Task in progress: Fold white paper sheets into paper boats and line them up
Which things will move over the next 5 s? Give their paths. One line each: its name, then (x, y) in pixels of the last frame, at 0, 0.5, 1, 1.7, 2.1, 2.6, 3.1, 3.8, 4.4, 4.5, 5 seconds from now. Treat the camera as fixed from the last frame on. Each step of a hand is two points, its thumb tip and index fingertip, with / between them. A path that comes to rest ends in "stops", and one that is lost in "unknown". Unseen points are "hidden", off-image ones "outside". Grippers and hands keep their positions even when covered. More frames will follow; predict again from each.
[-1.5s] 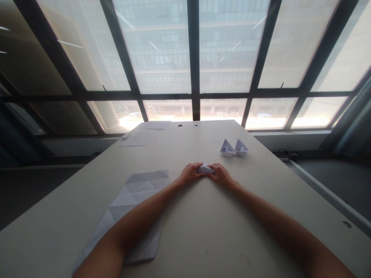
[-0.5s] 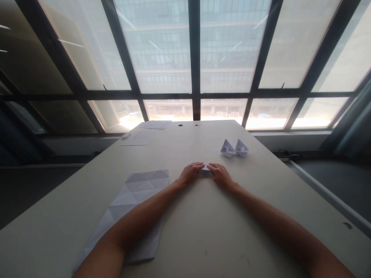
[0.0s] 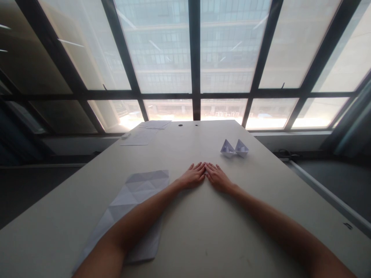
left hand: (206, 176)/(209, 166) (203, 171)/(206, 168) (202, 171)/(203, 171) (205, 172)/(210, 167) (204, 171)/(208, 166) stops
right hand: (206, 175)/(204, 165) (204, 180)/(206, 169) (206, 175)/(202, 169) (205, 177)/(204, 166) (206, 174)/(207, 165) (208, 173)/(209, 164) (203, 179)/(202, 168) (202, 188)/(196, 181) (203, 181)/(197, 175) (203, 179)/(198, 175) (207, 174)/(206, 167)

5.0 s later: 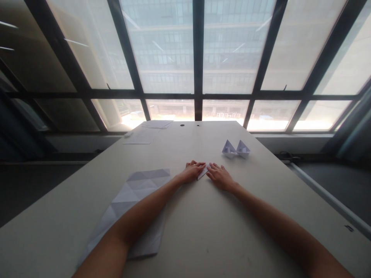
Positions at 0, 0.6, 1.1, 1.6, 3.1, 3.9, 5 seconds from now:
right hand: (207, 174)/(206, 167) (208, 173)/(209, 165) (210, 171)/(211, 165) (212, 170)/(212, 172) (204, 175)/(206, 165) (204, 175)/(204, 166) (207, 173)/(207, 166)

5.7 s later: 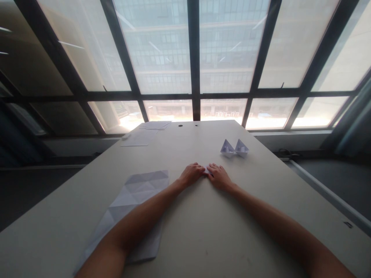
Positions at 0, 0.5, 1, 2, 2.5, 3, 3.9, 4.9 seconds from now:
left hand: (207, 174)/(203, 173) (205, 171)/(203, 174) (204, 170)/(207, 163) (204, 170)/(208, 168) (204, 169)/(209, 167) (204, 169)/(209, 168) (204, 168)/(206, 168) (208, 176)/(208, 165)

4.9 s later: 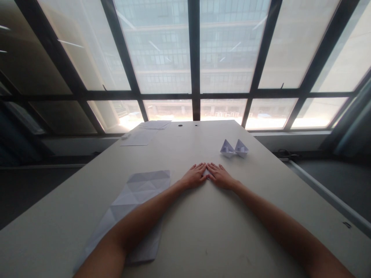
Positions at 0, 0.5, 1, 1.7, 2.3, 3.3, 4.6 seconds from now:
left hand: (208, 176)/(208, 165) (209, 177)/(215, 170) (209, 177)/(210, 166) (211, 179)/(209, 165) (210, 178)/(209, 167) (205, 173)/(208, 170) (206, 167)/(201, 175)
right hand: (208, 176)/(205, 166) (212, 171)/(209, 165) (209, 176)/(206, 165) (209, 173)/(204, 168) (207, 173)/(205, 172) (206, 176)/(211, 171) (208, 169)/(212, 176)

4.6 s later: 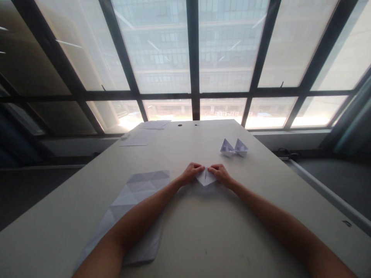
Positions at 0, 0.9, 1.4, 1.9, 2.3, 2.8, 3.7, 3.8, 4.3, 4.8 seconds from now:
white folded paper boat: (206, 177) (205, 162) (203, 162) (204, 165) (202, 168) (201, 168) (203, 161) (205, 158) (213, 157) (215, 159)
left hand: (206, 167)/(201, 174) (190, 154)/(191, 159) (202, 164)/(201, 157) (200, 160)/(199, 158) (205, 167)/(205, 163) (202, 162)/(201, 160) (209, 170)/(210, 166) (209, 170)/(211, 165) (208, 166)/(206, 158) (208, 167)/(207, 161)
right hand: (208, 168)/(212, 175) (220, 157)/(219, 160) (217, 159)/(218, 161) (215, 162)/(215, 159) (206, 169)/(210, 172) (204, 176)/(207, 179) (205, 170)/(205, 173) (206, 168)/(205, 171) (209, 164)/(205, 167) (208, 166)/(205, 167)

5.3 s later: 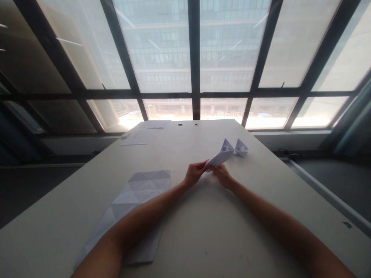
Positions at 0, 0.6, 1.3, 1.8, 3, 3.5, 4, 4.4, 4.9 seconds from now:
white folded paper boat: (218, 159) (216, 159) (208, 162) (200, 156) (200, 159) (201, 163) (201, 160) (201, 161) (204, 159)
left hand: (211, 167)/(210, 161) (210, 167)/(211, 167) (209, 167)/(207, 174) (205, 163)/(204, 168) (204, 164)/(202, 166) (188, 152)/(186, 157) (202, 161)/(201, 165) (207, 167)/(205, 166) (198, 159)/(196, 160)
right hand: (209, 166)/(207, 163) (209, 165)/(210, 161) (209, 164)/(208, 170) (205, 170)/(208, 175) (207, 168)/(209, 174) (208, 171)/(211, 176) (207, 169)/(209, 173) stops

